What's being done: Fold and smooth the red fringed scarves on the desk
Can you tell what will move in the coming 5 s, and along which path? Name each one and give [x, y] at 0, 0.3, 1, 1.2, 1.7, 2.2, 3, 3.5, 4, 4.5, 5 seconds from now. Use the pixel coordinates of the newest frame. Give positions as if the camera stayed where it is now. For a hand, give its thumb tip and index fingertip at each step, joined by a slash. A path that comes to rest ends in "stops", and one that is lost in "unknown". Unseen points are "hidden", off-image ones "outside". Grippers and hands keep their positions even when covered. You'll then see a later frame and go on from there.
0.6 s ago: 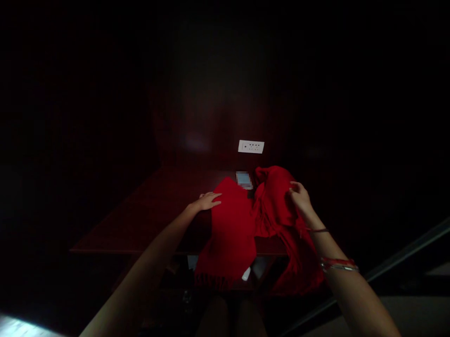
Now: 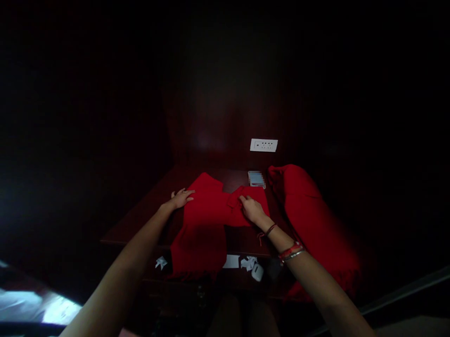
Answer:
red fringed scarf: [213, 211] [209, 205] [210, 210] [217, 209] [222, 212] [222, 207] [223, 208] [224, 209] [217, 210] [217, 208] [224, 206]
left hand: [193, 198]/[196, 192] [195, 196]/[198, 191] [193, 225]/[196, 206] [207, 211]/[210, 200] [209, 211]/[211, 210] [197, 210]/[204, 201] [195, 213]/[206, 204] [218, 196]/[220, 191] unknown
right hand: [245, 206]/[240, 198] [276, 188]/[275, 180] [219, 225]/[218, 207] [235, 218]/[227, 208] [229, 216]/[224, 208] [234, 210]/[227, 202] [241, 214]/[234, 208] [243, 221]/[238, 208] [252, 203]/[251, 199] [226, 209]/[228, 200] [239, 216]/[236, 214]

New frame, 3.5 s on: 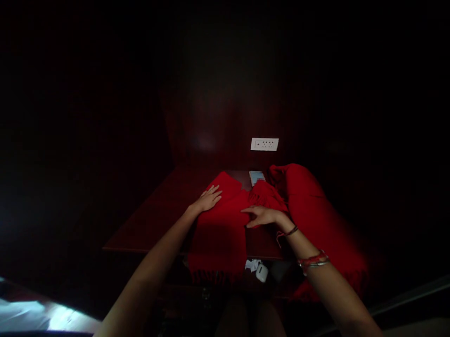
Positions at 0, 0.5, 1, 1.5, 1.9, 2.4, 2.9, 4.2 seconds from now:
right hand: [247, 224]/[240, 210] [255, 205]/[253, 201] [228, 211]/[230, 203] [242, 219]/[239, 217] [233, 206]/[231, 205] [232, 207]/[233, 205] [232, 207]/[227, 204] [232, 199]/[232, 199]

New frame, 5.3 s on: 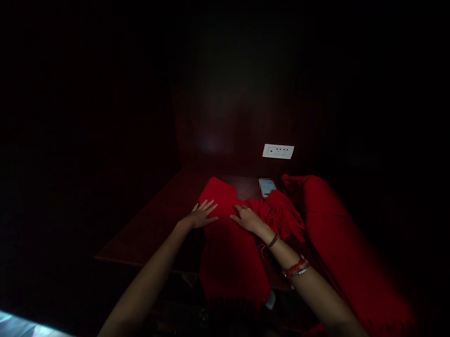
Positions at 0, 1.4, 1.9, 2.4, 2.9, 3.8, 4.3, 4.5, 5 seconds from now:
red fringed scarf: [232, 227] [237, 232] [316, 226] [315, 231] [241, 221] [236, 224] [238, 226] [241, 228] [238, 232]
left hand: [218, 218]/[218, 205] [225, 221]/[214, 204] [250, 206]/[242, 196] unknown
right hand: [232, 214]/[235, 205] [233, 204]/[232, 198] [330, 181]/[324, 172] [331, 194]/[333, 177] [262, 207]/[262, 192] [260, 199]/[260, 183] [261, 222]/[264, 206] [268, 242]/[264, 223] [261, 238]/[258, 226]

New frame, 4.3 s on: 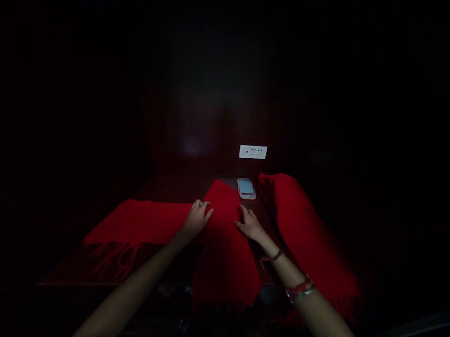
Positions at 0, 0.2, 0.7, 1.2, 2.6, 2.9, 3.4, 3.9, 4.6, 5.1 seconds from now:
red fringed scarf: [214, 227] [216, 230] [212, 234] [211, 230] [235, 213] [235, 219] [232, 219] [231, 221] [234, 222] [233, 227]
left hand: [211, 211]/[209, 205] [212, 237]/[211, 227] [195, 228]/[199, 219] unknown
right hand: [236, 222]/[240, 205] [242, 241]/[239, 222] [235, 237]/[233, 225] [218, 238]/[220, 222] [316, 168]/[311, 162] [287, 186]/[287, 174] [232, 204]/[235, 197] [234, 208]/[234, 203] unknown

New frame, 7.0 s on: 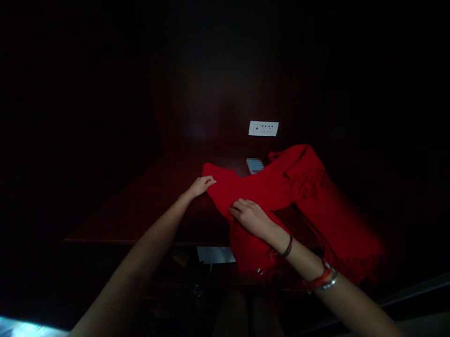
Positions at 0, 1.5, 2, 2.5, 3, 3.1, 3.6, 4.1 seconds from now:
left hand: [216, 181]/[214, 186] [227, 195]/[231, 180] [230, 208]/[238, 192] [227, 224]/[234, 192] [228, 200]/[235, 193] [228, 200]/[237, 193] [231, 208]/[240, 199] [227, 201]/[232, 192]
right hand: [235, 213]/[231, 212] [246, 197]/[239, 187] [247, 207]/[243, 193] [251, 214]/[243, 213] [270, 198]/[259, 194] [269, 202]/[259, 197] [274, 201]/[260, 201] [245, 204]/[247, 191]

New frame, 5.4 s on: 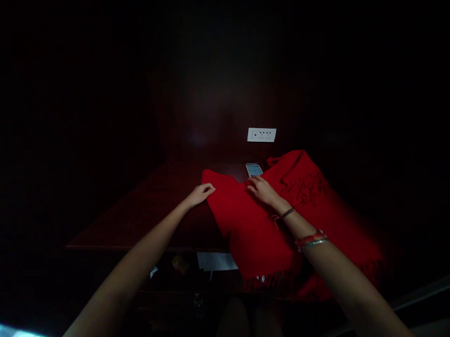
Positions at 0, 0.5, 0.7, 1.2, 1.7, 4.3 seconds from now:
left hand: [215, 189]/[214, 194] [216, 192]/[216, 189] [216, 193]/[218, 185] [215, 192]/[216, 185] [215, 191]/[216, 180] [231, 200]/[220, 187]
right hand: [245, 188]/[244, 182] [249, 175]/[249, 178] [249, 178]/[250, 181] [224, 227]/[219, 218] [234, 225]/[227, 223] unknown

